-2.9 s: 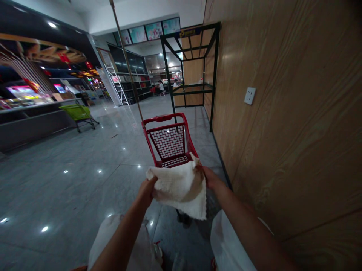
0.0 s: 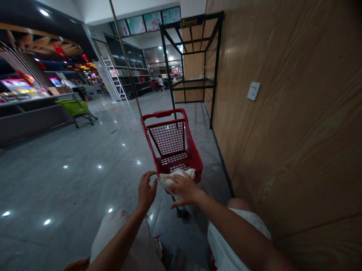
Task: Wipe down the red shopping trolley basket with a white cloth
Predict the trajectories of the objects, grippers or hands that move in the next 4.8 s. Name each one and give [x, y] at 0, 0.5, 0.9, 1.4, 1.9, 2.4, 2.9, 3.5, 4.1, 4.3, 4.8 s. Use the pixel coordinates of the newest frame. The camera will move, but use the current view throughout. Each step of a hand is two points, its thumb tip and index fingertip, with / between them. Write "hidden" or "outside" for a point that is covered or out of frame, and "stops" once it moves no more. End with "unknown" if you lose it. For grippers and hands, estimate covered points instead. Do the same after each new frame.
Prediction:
white cloth: [176, 178] [180, 177] [182, 179] [182, 179] [193, 172] [199, 174] [176, 208] [191, 204] [191, 200] [204, 195] [203, 194]
red shopping trolley: [173, 148] [172, 148] [171, 148] [170, 149] [171, 149] [171, 153] [164, 170] [169, 170] stops
left hand: [158, 179]/[159, 174] [166, 169]/[164, 166] unknown
right hand: [172, 196]/[173, 190] [165, 188]/[168, 181] [184, 182]/[184, 176] [176, 184]/[174, 179] [178, 185]/[178, 172] [182, 183]/[180, 177] [170, 204]/[170, 191] [182, 195]/[182, 192] [178, 206]/[179, 200] [193, 201]/[194, 196] [193, 200]/[192, 197]

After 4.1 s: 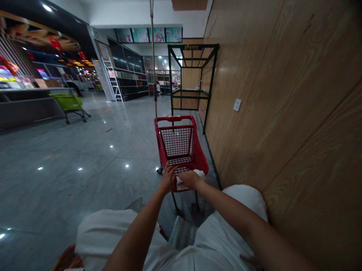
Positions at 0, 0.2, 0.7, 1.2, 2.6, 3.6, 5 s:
white cloth: [190, 178] [200, 174] [200, 174] [192, 178] [202, 174] [198, 174] [196, 169]
red shopping trolley: [179, 151] [179, 151] [178, 151] [179, 150] [181, 151] [181, 152] [188, 151]
left hand: [173, 176]/[178, 167] [173, 176]/[179, 166] [172, 174]/[175, 167] [174, 175]/[178, 172] [188, 189]/[188, 178] [187, 189]/[180, 177] [185, 176]/[186, 179]
right hand: [181, 181]/[181, 178] [192, 178]/[192, 176] [192, 178]/[191, 176] [182, 180]/[180, 178] [189, 181]/[187, 175] [196, 177]/[191, 175] [197, 173]/[193, 170]

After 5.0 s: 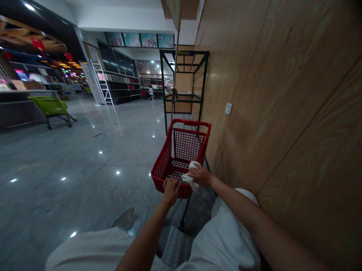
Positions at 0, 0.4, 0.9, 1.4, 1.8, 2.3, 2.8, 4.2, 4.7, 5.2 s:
white cloth: [191, 175] [188, 171] [186, 166] [190, 165] [206, 163] [191, 171] [198, 168] [184, 175] [189, 174] [180, 173]
red shopping trolley: [182, 157] [181, 157] [182, 156] [186, 156] [189, 159] [193, 159] [192, 159] [197, 161] stops
left hand: [180, 183]/[181, 186] [172, 181]/[171, 186] [166, 180]/[168, 181] [177, 180]/[174, 169] [172, 183]/[174, 170] [174, 185]/[175, 171] [167, 186]/[167, 174] [171, 185]/[170, 174] [170, 186]/[170, 175] [171, 184]/[169, 171]
right hand: [192, 179]/[187, 176] [189, 174]/[184, 172] [186, 167]/[181, 165] [184, 168]/[178, 165] [203, 165]/[194, 162] [182, 173]/[175, 168] [189, 172]/[184, 167] [182, 177]/[181, 166] [189, 172]/[185, 169] [172, 176]/[169, 171]

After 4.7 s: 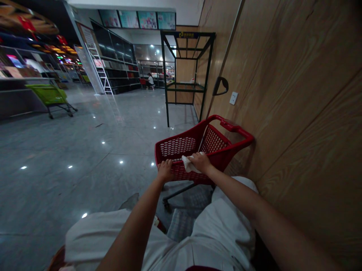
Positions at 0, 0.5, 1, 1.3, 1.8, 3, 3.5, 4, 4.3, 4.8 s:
white cloth: [191, 163] [182, 161] [211, 155] [199, 159] [200, 158] [194, 162] [208, 157] [186, 163] [185, 163] [180, 163]
right hand: [191, 160]/[187, 158] [175, 164]/[172, 159] [208, 155]/[205, 153] [195, 159]/[191, 157] [200, 157]/[197, 156] [194, 160]/[190, 157] [203, 158]/[201, 154] [183, 163]/[179, 159] [182, 164]/[180, 159] [175, 164]/[172, 160]

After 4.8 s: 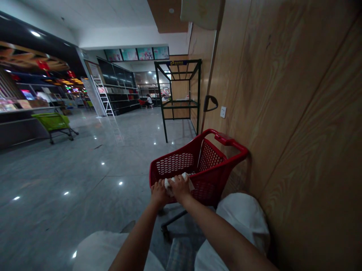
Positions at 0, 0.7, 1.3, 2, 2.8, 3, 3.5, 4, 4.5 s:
white cloth: [176, 182] [195, 176] [208, 172] [180, 181] [187, 179] [180, 182] [216, 167] [181, 182] [216, 166]
left hand: [167, 194]/[166, 180] [169, 192]/[167, 183] [169, 193]/[168, 183] [168, 194]/[167, 183] [170, 186]/[167, 182] stops
right hand: [171, 184]/[168, 180] [190, 177]/[187, 174] [206, 174]/[201, 169] [179, 182]/[175, 179] [182, 181]/[177, 177] [176, 183]/[171, 180] [213, 171]/[209, 165] [178, 184]/[175, 180] [216, 169]/[210, 165]

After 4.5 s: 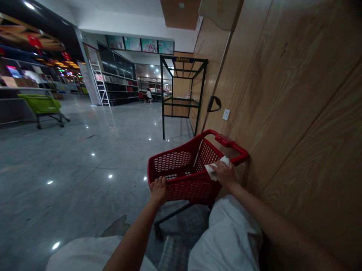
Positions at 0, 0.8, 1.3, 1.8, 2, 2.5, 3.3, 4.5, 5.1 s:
white cloth: [217, 167] [195, 176] [209, 171] [177, 181] [203, 173] [202, 174] [232, 161] [210, 162] [203, 160]
red shopping trolley: [193, 166] [194, 167] [194, 167] [194, 166] [194, 166] [194, 166] [189, 167] [178, 170] [175, 169]
left hand: [167, 185]/[166, 181] [166, 186]/[167, 182] [165, 186]/[167, 182] [166, 187]/[166, 180] [166, 186]/[167, 181] [165, 186]/[167, 182] [163, 183]/[162, 177] [215, 181]/[208, 179] [202, 182]/[201, 180]
right hand: [216, 170]/[210, 166] [195, 176]/[190, 173] [205, 172]/[201, 169] [177, 182]/[173, 178] [203, 174]/[198, 171] [195, 180]/[194, 171] [232, 159]/[227, 159] [210, 164]/[205, 158] [195, 172]/[194, 170]

